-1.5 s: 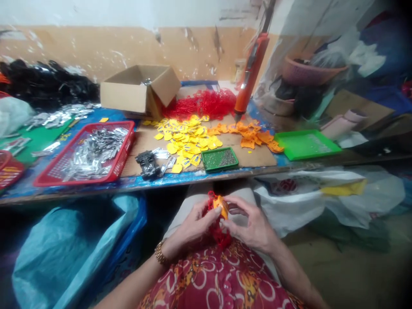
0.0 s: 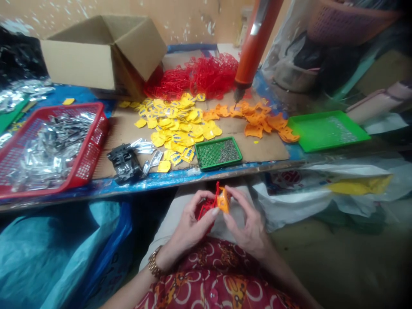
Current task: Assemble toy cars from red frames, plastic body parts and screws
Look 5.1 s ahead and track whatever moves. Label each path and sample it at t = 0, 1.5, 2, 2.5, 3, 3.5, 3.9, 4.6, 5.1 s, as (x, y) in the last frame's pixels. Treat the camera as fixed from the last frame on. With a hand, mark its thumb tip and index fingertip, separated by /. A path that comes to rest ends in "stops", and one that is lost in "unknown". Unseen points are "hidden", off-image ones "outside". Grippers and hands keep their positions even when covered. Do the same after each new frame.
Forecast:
red lattice toy car frame: (208, 207) (222, 215) (222, 218) (222, 222) (223, 219) (223, 222) (225, 223) (224, 212) (223, 213)
orange toy car hood: (223, 201) (232, 195) (233, 198) (233, 200) (233, 199) (233, 200) (235, 199) (232, 193) (229, 194)
left hand: (220, 209)/(217, 201) (223, 222)/(233, 198) (223, 224)/(233, 201) (224, 227)/(236, 205) (222, 222)/(234, 201) (223, 226)/(235, 205) (225, 227)/(235, 204) (223, 220)/(232, 199) (225, 218)/(230, 201)
right hand: (227, 213)/(227, 188) (238, 210)/(229, 184) (238, 215)/(231, 186) (239, 218)/(235, 188) (238, 216)/(233, 187) (238, 219)/(233, 189) (236, 207)/(231, 185) (235, 199)/(230, 182) (237, 195)/(229, 178)

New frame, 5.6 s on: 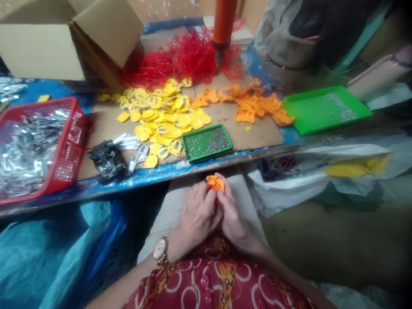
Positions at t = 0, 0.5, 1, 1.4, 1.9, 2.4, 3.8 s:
red lattice toy car frame: (216, 201) (207, 199) (204, 201) (206, 203) (199, 202) (196, 232) (199, 230)
orange toy car hood: (216, 184) (213, 188) (213, 191) (211, 192) (207, 190) (204, 199) (207, 203)
left hand: (218, 204)/(220, 196) (216, 206)/(217, 195) (217, 208)/(213, 194) (214, 206)/(213, 193) (209, 205)/(210, 194) (194, 202)/(206, 190) (205, 202)/(207, 193)
right hand: (220, 191)/(218, 175) (223, 193)/(217, 176) (226, 196)/(214, 178) (222, 196)/(213, 177) (217, 199)/(210, 180) (210, 199)/(206, 191) (208, 195)/(212, 197)

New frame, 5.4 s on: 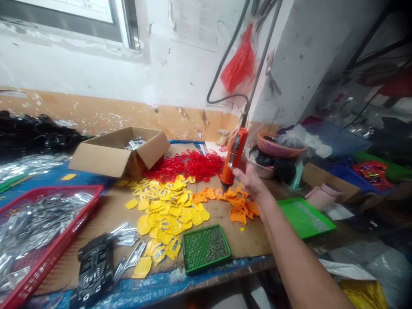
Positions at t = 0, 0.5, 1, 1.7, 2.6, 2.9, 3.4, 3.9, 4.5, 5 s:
orange toy car hood: hidden outside (189, 303) (190, 306) (191, 306) (189, 302) (190, 300) (189, 299) (188, 306) (190, 304)
orange electric screwdriver: (234, 156) (235, 179) (226, 200) (217, 194) (215, 192) (216, 193) (218, 193) (218, 193) (198, 245) (208, 252)
right hand: (231, 167)/(231, 158) (233, 184)/(236, 171) (222, 207)/(227, 195) (209, 203)/(214, 194) (199, 205)/(206, 197) (204, 203)/(210, 201) (205, 204)/(215, 188) (206, 202)/(214, 195) (221, 233)/(230, 214) (207, 249)/(213, 232)

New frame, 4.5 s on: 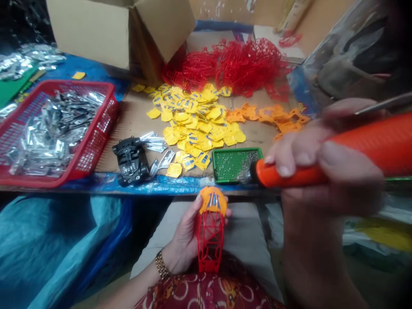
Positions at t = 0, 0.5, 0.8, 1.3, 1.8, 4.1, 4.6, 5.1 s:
red lattice toy car frame: (210, 239) (211, 236) (211, 236) (210, 235) (210, 234) (187, 230) (178, 221) (174, 219)
orange toy car hood: (212, 201) (213, 199) (214, 199) (213, 199) (214, 199) (193, 196) (182, 184) (176, 183)
orange electric screwdriver: (360, 150) (337, 166) (324, 164) (321, 159) hidden (343, 78) (328, 22) (328, 22)
left hand: (204, 194)/(219, 195) (204, 192)/(221, 195) (204, 192)/(220, 194) (204, 193)/(219, 194) (204, 192)/(220, 196) (178, 197)/(211, 198) (166, 188)/(201, 187) (164, 185)/(191, 184)
right hand: (309, 147)/(346, 112) (261, 166)/(276, 147) (248, 166)/(262, 148) (236, 168)/(251, 149) unknown

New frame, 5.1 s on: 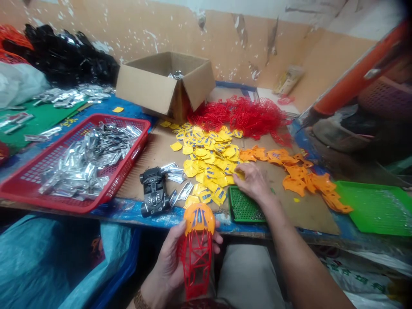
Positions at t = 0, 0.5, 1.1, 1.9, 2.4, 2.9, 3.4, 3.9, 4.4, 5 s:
red lattice toy car frame: (197, 260) (210, 237) (217, 255) (217, 237) (223, 236) (229, 235) (229, 235) (226, 214) (233, 220) (244, 228)
orange toy car hood: (200, 218) (199, 199) (207, 208) (210, 201) (217, 199) (223, 198) (224, 197) (231, 200) (236, 202) (249, 203)
yellow toy car roof panel: (238, 174) (223, 212) (224, 226) (230, 229) (235, 222) (235, 222) (236, 225) (238, 226) (243, 233) (243, 233)
left hand: (188, 219)/(213, 221) (209, 214)/(208, 199) (221, 219)/(214, 207) (205, 206)/(221, 203) unknown
right hand: (236, 172)/(235, 173) (229, 212)/(227, 221) (223, 233)/(224, 221) (231, 238)/(235, 228) (239, 229)/(234, 222) (239, 229)/(233, 221) (239, 232)/(231, 225) (237, 241)/(231, 225) (234, 243)/(236, 229) (243, 257)/(240, 238)

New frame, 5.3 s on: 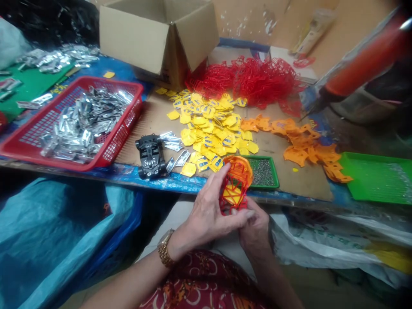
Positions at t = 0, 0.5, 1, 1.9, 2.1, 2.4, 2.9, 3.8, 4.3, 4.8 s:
left hand: (251, 213)/(233, 164) (241, 216)/(230, 167) (242, 216)/(230, 168) (240, 217)/(230, 168) (238, 215)/(229, 169) (236, 211)/(228, 168) (239, 210)/(231, 172) (242, 212)/(230, 171) stops
right hand: (229, 214)/(229, 199) (227, 215)/(231, 198) (231, 215)/(231, 200) (232, 213)/(231, 197) (231, 213)/(230, 198) (231, 215)/(231, 193) (241, 212)/(233, 200) (238, 205)/(231, 195) (238, 208)/(232, 196) (241, 211)/(233, 198)

